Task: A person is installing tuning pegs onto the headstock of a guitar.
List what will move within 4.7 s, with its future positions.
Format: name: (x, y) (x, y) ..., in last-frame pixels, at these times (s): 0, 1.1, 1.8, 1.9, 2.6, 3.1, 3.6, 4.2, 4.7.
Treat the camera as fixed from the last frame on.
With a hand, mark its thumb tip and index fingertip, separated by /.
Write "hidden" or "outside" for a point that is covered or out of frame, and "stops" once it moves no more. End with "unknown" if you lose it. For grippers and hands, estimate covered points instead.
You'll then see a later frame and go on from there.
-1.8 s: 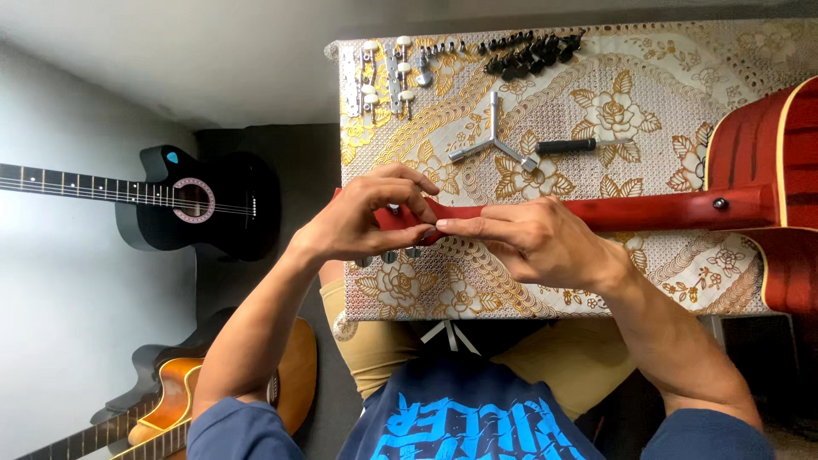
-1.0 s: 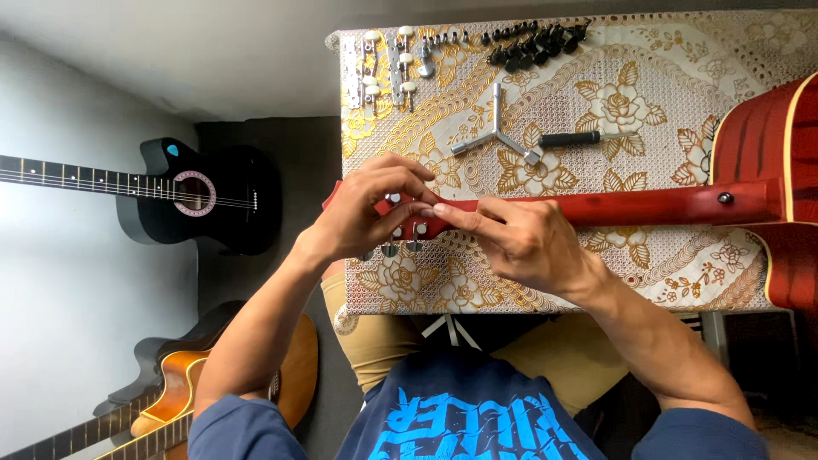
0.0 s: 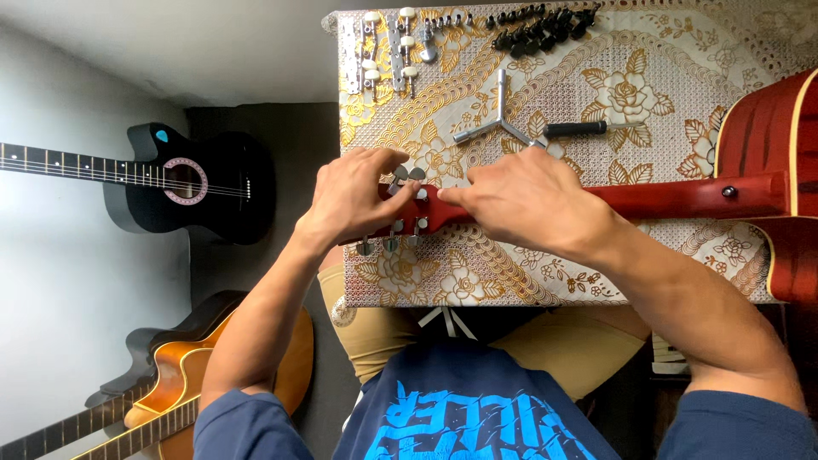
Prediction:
left hand: (415, 185)/(405, 160) (416, 191)/(416, 167) (418, 194)/(408, 186) (415, 194)/(402, 190) (418, 204)/(415, 199) (421, 191)/(424, 161) (429, 195)/(417, 166) (424, 195)/(415, 167) (423, 203)/(406, 169)
right hand: (476, 191)/(462, 202) (434, 191)/(470, 208) (407, 185)/(422, 181) (404, 175)/(417, 175) (460, 201)/(440, 192) (435, 183)/(442, 181) (428, 195)/(452, 187) (436, 198)/(454, 185) (456, 200)/(457, 183)

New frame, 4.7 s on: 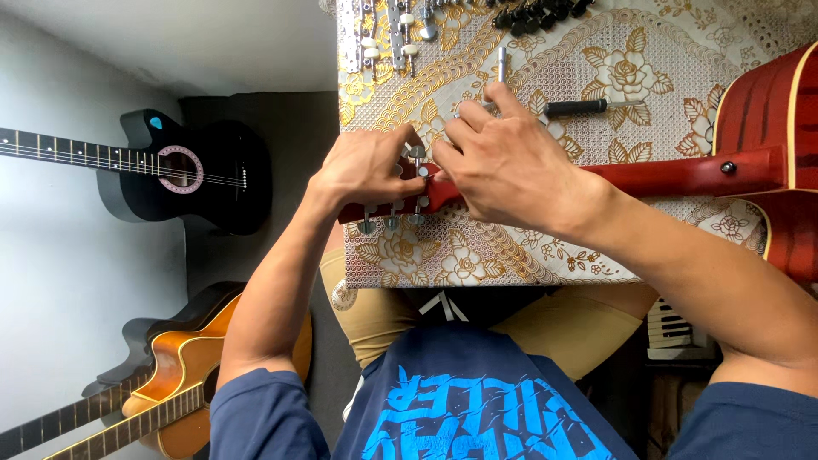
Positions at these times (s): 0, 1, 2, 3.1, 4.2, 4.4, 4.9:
right hand: (459, 175)/(460, 157) (430, 169)/(455, 161) (461, 177)/(466, 173) (462, 159)/(453, 158) (442, 167)/(458, 163) (439, 170)/(460, 163) (435, 167)/(454, 161)

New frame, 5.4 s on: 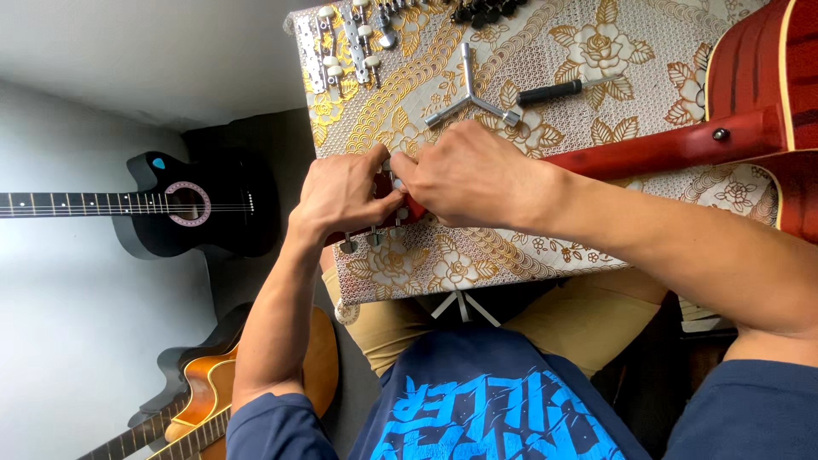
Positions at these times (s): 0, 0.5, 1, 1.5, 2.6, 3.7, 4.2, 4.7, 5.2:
thin metal screwdriver bit: hidden hidden hidden hidden hidden (511, 74) (431, 33) (416, 30) (400, 26)
left hand: (411, 194)/(380, 175) (404, 191)/(386, 160) (404, 190)/(384, 160) (401, 197)/(380, 164) (386, 166)/(385, 159) (328, 179)/(320, 156) (261, 222)/(305, 182) (258, 230)/(302, 189) (253, 242)/(267, 209)
right hand: (409, 182)/(421, 167) (413, 181)/(420, 174) (422, 178)/(420, 171) (401, 181)/(405, 174) (451, 137)/(465, 146) (496, 107)/(494, 100) (438, 33)/(432, 38) (409, 14)/(403, 30) (405, 27)/(408, 40)

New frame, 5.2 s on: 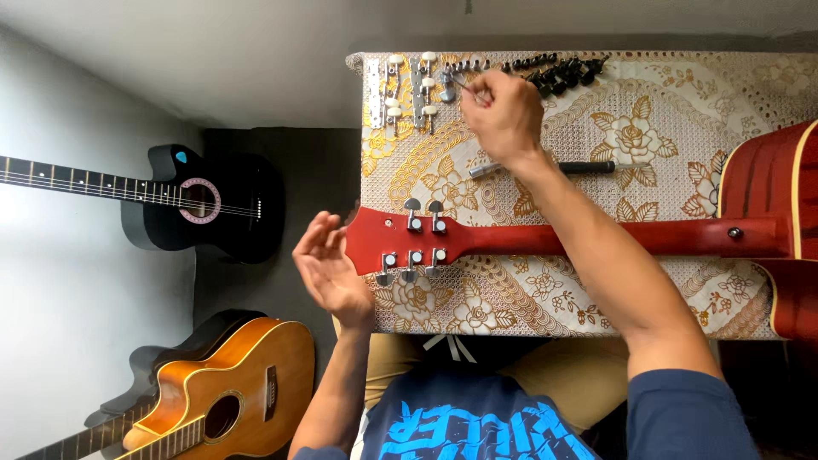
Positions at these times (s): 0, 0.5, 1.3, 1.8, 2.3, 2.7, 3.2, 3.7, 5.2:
thin metal screwdriver bit: (468, 89) (487, 281) (495, 313) (482, 321) (479, 317) (479, 314) (475, 305) hidden hidden
tiny mounting screw: hidden (481, 281) (476, 306) (473, 318) (472, 315) (472, 313) hidden hidden hidden
left hand: (305, 261)/(320, 231) (467, 284)/(480, 274) (472, 308)/(476, 311) (466, 313)/(466, 317) (465, 310)/(465, 312) (466, 310)/(466, 311) (465, 301)/(465, 300) (461, 316)/(458, 314) (418, 219)/(413, 202)
right hand: (472, 91)/(472, 102) (482, 290)/(484, 283) (529, 319)/(493, 294) (528, 327)/(489, 320) (527, 325)/(486, 318) (527, 327)/(488, 317) (524, 317)/(483, 303) (499, 331)/(462, 317) (488, 241)/(462, 235)

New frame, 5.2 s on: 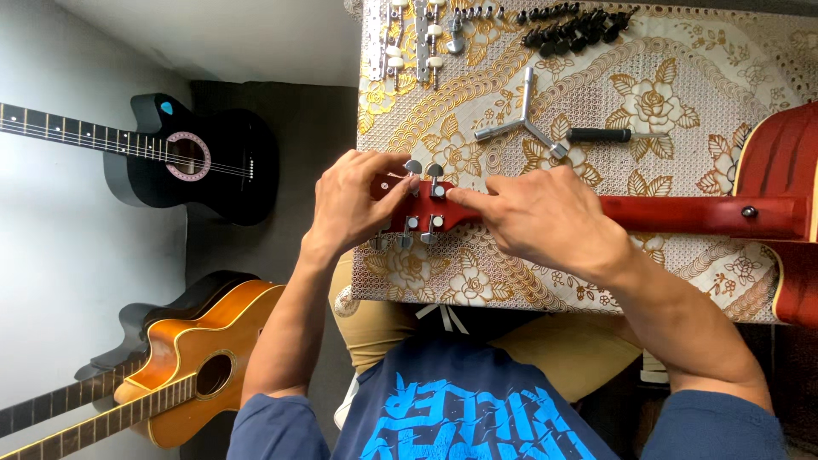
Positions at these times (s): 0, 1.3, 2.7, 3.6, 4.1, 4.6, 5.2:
left hand: (413, 180)/(409, 161) (414, 181)/(411, 157) (414, 187)/(409, 162) (415, 188)/(406, 164) (415, 190)/(404, 161) (409, 188)/(393, 179) (411, 188)/(392, 180)
right hand: (487, 205)/(459, 199) (447, 189)/(432, 194) (415, 183)/(434, 186) (406, 184)/(422, 173) (410, 189)/(423, 180) (418, 179)/(429, 184) (434, 199)/(414, 195)

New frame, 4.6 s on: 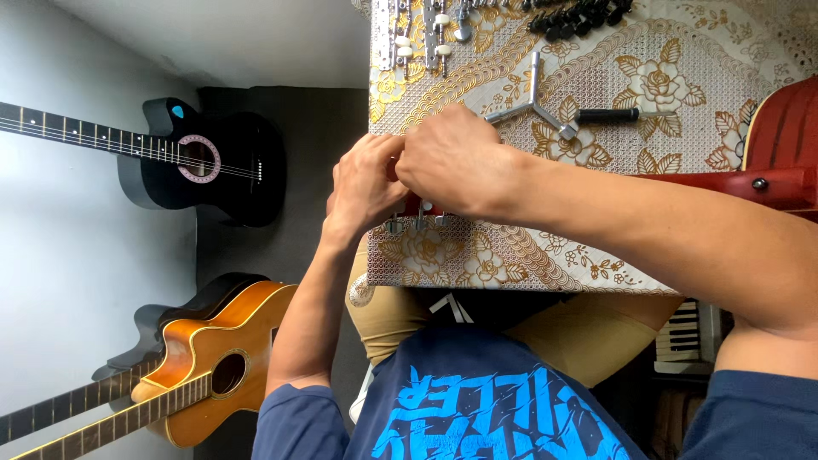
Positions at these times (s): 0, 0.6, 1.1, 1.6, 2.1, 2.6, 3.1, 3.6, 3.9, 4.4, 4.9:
left hand: (419, 173)/(403, 164) (421, 172)/(403, 165) (424, 166)/(421, 144) (432, 183)/(431, 164) (432, 179)/(432, 166) (428, 174)/(429, 170) (431, 175)/(424, 169) (423, 161)/(418, 133) (424, 167)/(423, 143) stops
right hand: (429, 161)/(439, 166) (446, 176)/(426, 174) (474, 164)/(444, 158) (433, 194)/(467, 144) (432, 199)/(462, 143) (438, 191)/(461, 146) (432, 152)/(413, 139) (437, 154)/(431, 142) (434, 156)/(427, 143) (437, 155)/(428, 143) (432, 164)/(439, 155)

